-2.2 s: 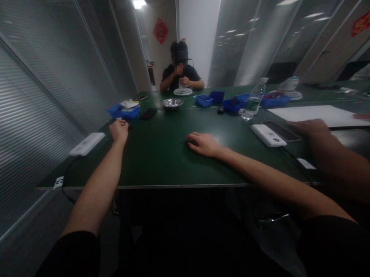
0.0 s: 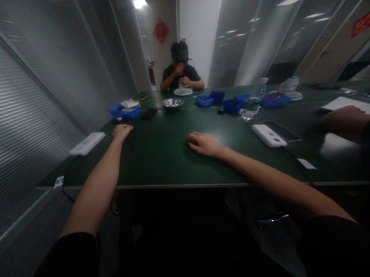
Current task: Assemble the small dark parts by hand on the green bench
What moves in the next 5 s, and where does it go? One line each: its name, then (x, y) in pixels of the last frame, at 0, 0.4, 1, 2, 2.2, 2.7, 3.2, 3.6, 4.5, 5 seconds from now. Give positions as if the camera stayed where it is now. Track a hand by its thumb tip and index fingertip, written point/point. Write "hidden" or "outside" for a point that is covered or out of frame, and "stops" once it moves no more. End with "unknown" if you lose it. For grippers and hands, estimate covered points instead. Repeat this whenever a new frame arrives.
small dark part: (132, 129) (133, 128) (146, 128) (178, 141) stops
left hand: (133, 129)/(132, 128) (134, 129)/(133, 128) (145, 130)/(146, 128) (177, 143)/(179, 141) stops

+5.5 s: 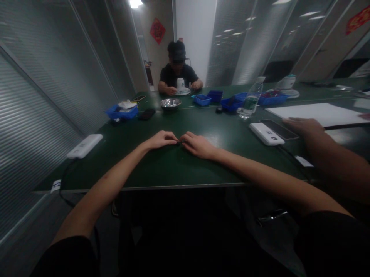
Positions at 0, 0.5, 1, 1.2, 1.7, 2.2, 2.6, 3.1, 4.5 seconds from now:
thin metal hand tool: (181, 141) (183, 140) (187, 138) stops
small dark part: (179, 142) (178, 141) (178, 142) (178, 143) (169, 135) (130, 129) hidden hidden hidden
left hand: (176, 144)/(178, 143) (177, 144)/(180, 140) (176, 144)/(179, 141) (177, 144)/(179, 143) (167, 135)/(169, 134) (130, 129)/(130, 129) (126, 134)/(125, 130) (122, 132)/(123, 132) (126, 129)/(126, 127)
right hand: (184, 146)/(181, 142) (186, 143)/(183, 139) (189, 140)/(189, 138) stops

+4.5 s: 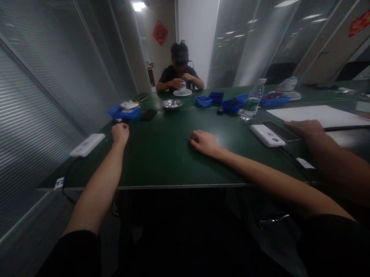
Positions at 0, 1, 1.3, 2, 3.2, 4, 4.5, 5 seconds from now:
small dark part: hidden hidden hidden (132, 128) (179, 142) stops
left hand: (128, 128)/(128, 127) (129, 129)/(129, 128) (128, 129)/(128, 127) (133, 129)/(132, 128) (177, 143)/(179, 141) (177, 143)/(180, 142) (180, 144)/(182, 143) (180, 144)/(182, 143)
right hand: (192, 141)/(192, 139) (192, 141)/(192, 139) (192, 141)/(192, 139) (192, 141)/(192, 139) (190, 146)/(187, 143) (188, 147)/(185, 145) (187, 146)/(184, 144) (185, 146)/(182, 143)

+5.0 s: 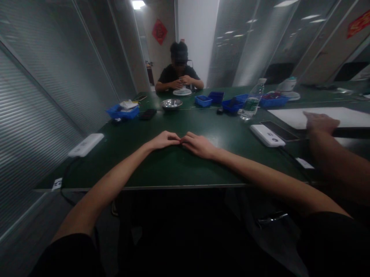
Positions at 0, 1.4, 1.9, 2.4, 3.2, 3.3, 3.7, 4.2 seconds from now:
thin metal hand tool: (182, 142) (191, 134) (190, 135) stops
small dark part: (180, 142) (186, 141) (162, 130) (133, 127) hidden hidden hidden hidden
left hand: (180, 144)/(182, 143) (183, 143)/(187, 143) (162, 131)/(163, 131) (132, 129)/(133, 129) (121, 133)/(122, 130) (121, 133)/(122, 131) (121, 128)/(121, 127) (126, 129)/(126, 128)
right hand: (185, 146)/(182, 143) (193, 135)/(192, 135) stops

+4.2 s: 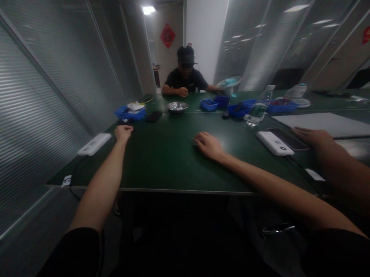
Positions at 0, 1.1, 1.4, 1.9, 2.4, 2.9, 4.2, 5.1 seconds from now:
small dark part: (132, 129) (157, 134) (183, 144) (182, 145) (185, 147) (185, 147) (186, 146) (142, 131)
left hand: (132, 131)/(132, 129) (157, 135)/(157, 134) (181, 146)/(184, 144) (181, 146)/(184, 145) (183, 147)/(186, 146) (184, 149)/(189, 141) (185, 148)/(189, 146) (143, 132)/(142, 131)
right hand: (197, 141)/(196, 140) (195, 146)/(194, 142) (194, 149)/(192, 144) (195, 151)/(192, 146) (194, 151)/(191, 146) (196, 146)/(194, 142) (197, 144)/(197, 140) (197, 144)/(197, 141)

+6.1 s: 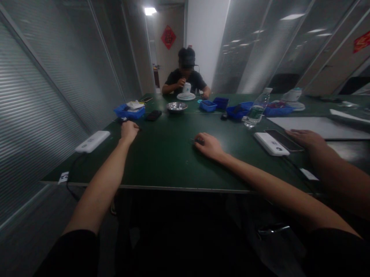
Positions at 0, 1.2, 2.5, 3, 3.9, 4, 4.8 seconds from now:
small dark part: hidden (185, 145) (188, 146) (153, 129) (143, 128) (143, 128) (140, 129)
right hand: (196, 144)/(196, 141) (192, 150)/(190, 145) (195, 144)/(196, 142) stops

